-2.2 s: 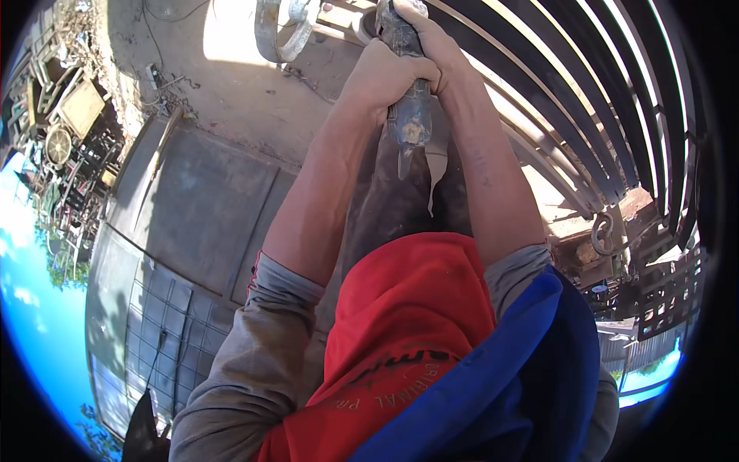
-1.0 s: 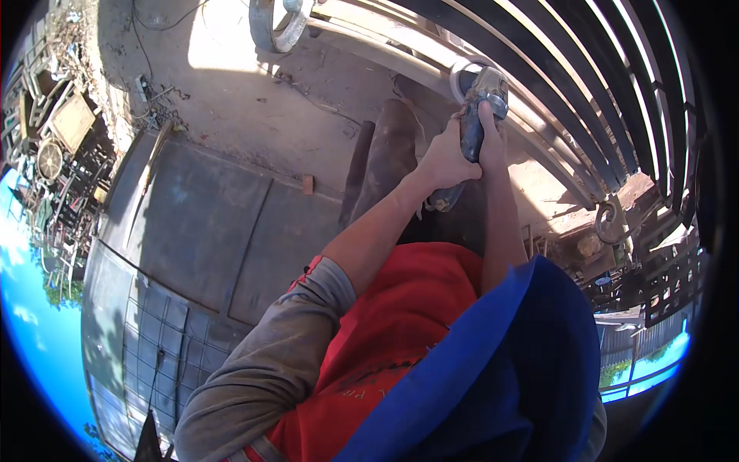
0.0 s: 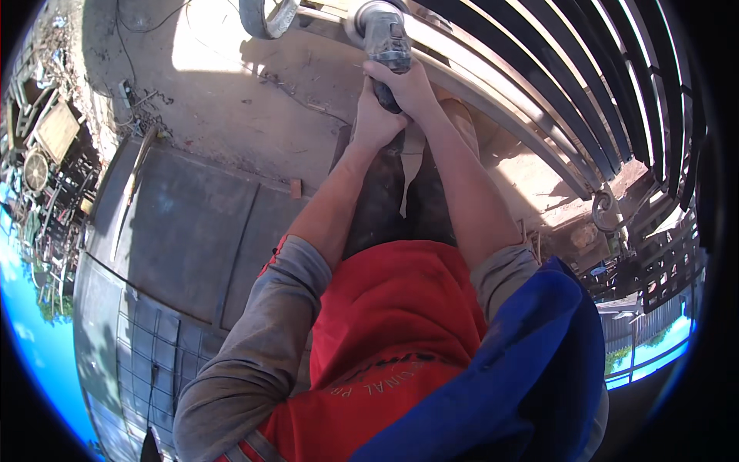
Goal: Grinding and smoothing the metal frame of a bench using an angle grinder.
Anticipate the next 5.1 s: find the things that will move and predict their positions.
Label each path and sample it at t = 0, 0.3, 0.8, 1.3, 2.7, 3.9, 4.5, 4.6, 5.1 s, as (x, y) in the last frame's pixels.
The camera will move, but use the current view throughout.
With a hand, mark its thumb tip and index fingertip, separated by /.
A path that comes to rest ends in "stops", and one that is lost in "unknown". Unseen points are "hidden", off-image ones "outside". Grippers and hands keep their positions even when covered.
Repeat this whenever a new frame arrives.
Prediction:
grey angle grinder: (388, 75) (411, 86) (386, 71) (482, 127) (422, 2) (418, 27) (439, 56) (427, 51) (412, 23)
left hand: (410, 112)/(388, 74) (437, 122)/(418, 83) (424, 110)/(397, 68) (478, 167)/(471, 117) (468, 19)/(428, 5) (465, 59)/(422, 32) (472, 85)/(431, 49) (463, 87)/(421, 50) (445, 31)/(420, 12)
right hand: (369, 65)/(374, 65) (386, 76)/(404, 74) (356, 68)/(377, 62) (480, 109)/(475, 105) outside (389, 13)/(396, 19) (406, 28)/(414, 40) (404, 23)/(408, 37) outside

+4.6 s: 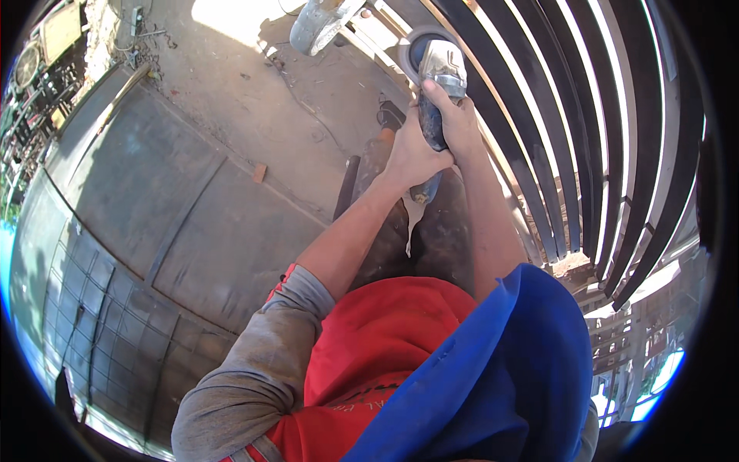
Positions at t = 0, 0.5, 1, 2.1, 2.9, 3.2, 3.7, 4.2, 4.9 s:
grey angle grinder: (434, 113) (434, 90) (498, 182) (480, 144) (439, 124) (427, 110) (414, 95) (421, 122) (462, 173)
left hand: (451, 156)/(429, 108) (459, 112)/(445, 83) (500, 215)/(490, 173) (490, 176)/(471, 138) (440, 164)/(432, 114) (440, 148)/(430, 105) (425, 135)/(418, 94) (421, 159)/(419, 115) (459, 210)/(463, 169)
right hand: (426, 86)/(423, 94) (436, 23)/(414, 38) (523, 149)/(501, 147) (508, 106)/(485, 103) (445, 99)/(434, 98) (420, 77)/(419, 88) (396, 67)/(403, 80) (415, 96)/(414, 102) (461, 156)/(458, 158)

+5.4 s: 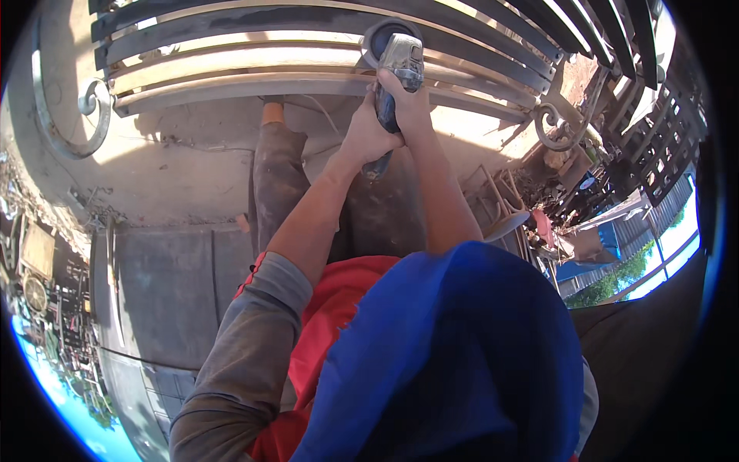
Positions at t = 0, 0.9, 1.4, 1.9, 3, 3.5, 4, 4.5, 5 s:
grey angle grinder: (389, 98) (217, 90) (367, 79) (282, 67) (435, 82) (514, 110) (446, 88) (223, 85) (184, 58)
left hand: (401, 135)/(381, 88) (244, 116)/(232, 92) (386, 116)/(370, 75) (307, 103)/(280, 72) (464, 97)/(438, 77) (532, 131)/(504, 106) (470, 116)/(431, 86) (261, 99)/(233, 81) (223, 62)/(191, 61)
right hand: (382, 74)/(380, 79) (175, 80)/(212, 85) (354, 46)/(361, 61) (259, 49)/(267, 58) (426, 29)/(403, 59) (520, 77)/(500, 83) (451, 51)/(426, 66) (194, 66)/(207, 77) (155, 40)/(170, 56)

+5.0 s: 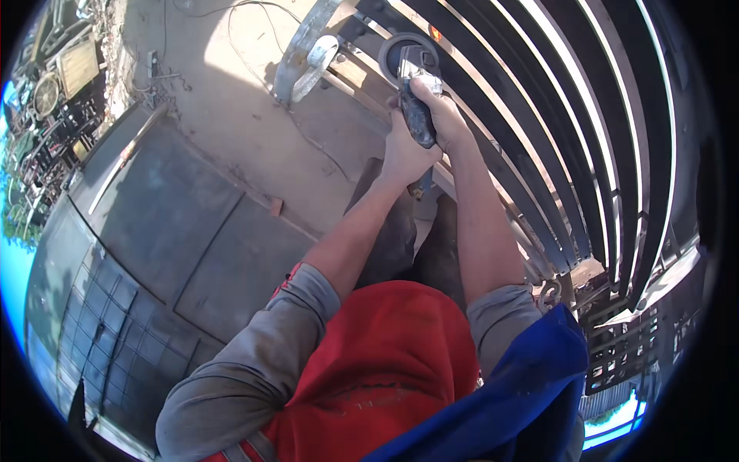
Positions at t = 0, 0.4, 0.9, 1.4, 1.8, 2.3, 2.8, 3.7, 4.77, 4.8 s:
grey angle grinder: (417, 113) (393, 83) (408, 86) (426, 90) (441, 80) (442, 79) (433, 78) (436, 101) (453, 137) (451, 137)
left hand: (442, 148)/(413, 114) (422, 112)/(386, 89) (435, 112)/(399, 92) (452, 116)/(421, 95) (474, 96)/(444, 83) (474, 98)/(444, 85) (458, 97)/(422, 86) (465, 132)/(435, 99) (456, 172)/(438, 125) (456, 175)/(439, 128)
right hand: (416, 83)/(404, 96) (381, 48)/(373, 68) (397, 48)/(384, 65) (405, 55)/(405, 74) (409, 54)/(422, 68) (411, 50)/(423, 73) (401, 39)/(398, 56) (409, 71)/(418, 83) (461, 96)/(449, 103) (463, 99)/(450, 105)

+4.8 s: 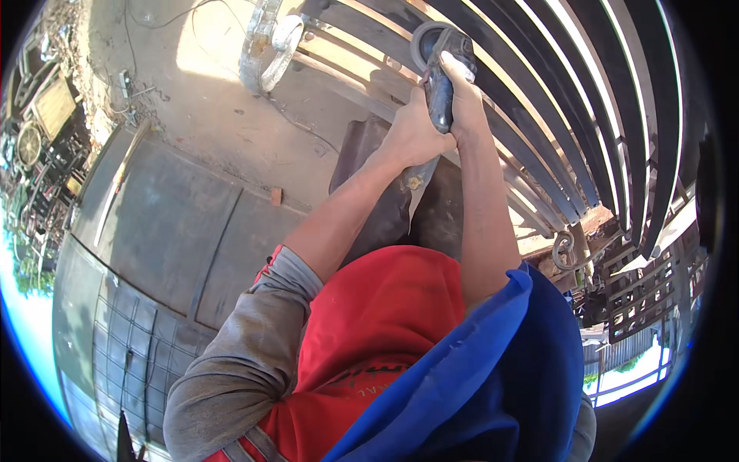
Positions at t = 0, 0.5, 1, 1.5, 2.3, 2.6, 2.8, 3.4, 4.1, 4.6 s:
grey angle grinder: (439, 99) (423, 79) (516, 163) (470, 133) (460, 119) (490, 151) (507, 169) (544, 212) (507, 152) (435, 92)
left hand: (449, 139)/(424, 91) (445, 95)/(445, 88) (525, 193)/(519, 165) (477, 169)/(460, 131) (478, 157)/(461, 118) (498, 188)/(488, 148) (511, 201)/(503, 164) (536, 233)/(538, 205) (489, 183)/(490, 150) (426, 132)/(419, 94)
right hand: (444, 58)/(433, 66) (423, 16)/(405, 41) (527, 133)/(510, 141) (476, 111)/(461, 116) (450, 94)/(451, 109) (489, 130)/(484, 136) (512, 148)/(504, 154) (559, 197)/(548, 194) (513, 149)/(509, 144) (434, 86)/(428, 85)

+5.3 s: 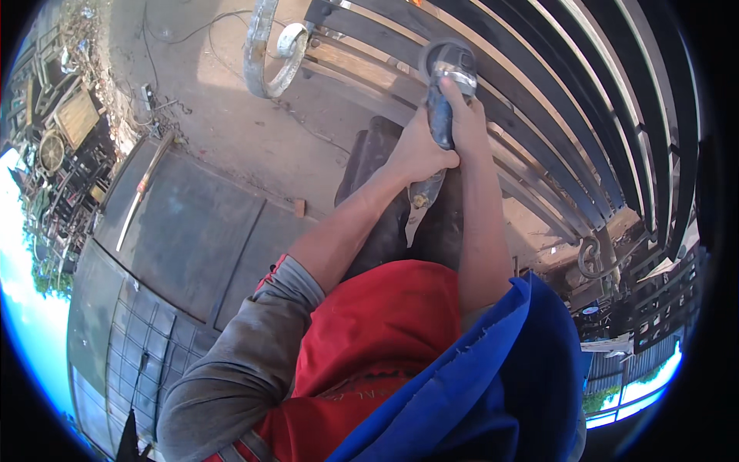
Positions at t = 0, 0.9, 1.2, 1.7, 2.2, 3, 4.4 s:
grey angle grinder: (441, 115) (485, 141) (530, 178) (421, 90) (422, 98) (403, 68) (395, 35)
left hand: (452, 153)/(442, 115) (500, 178)/(492, 139) (525, 210)/(520, 166) (450, 125)/(422, 88) (456, 133)/(420, 103) (432, 97)/(422, 84) (427, 45)/(419, 38)
right hand: (445, 81)/(435, 89) (481, 111)/(479, 120) (537, 156)/(526, 154) (408, 63)/(409, 79) (405, 80)/(414, 86) (383, 29)/(382, 39) (354, 0)/(360, 12)

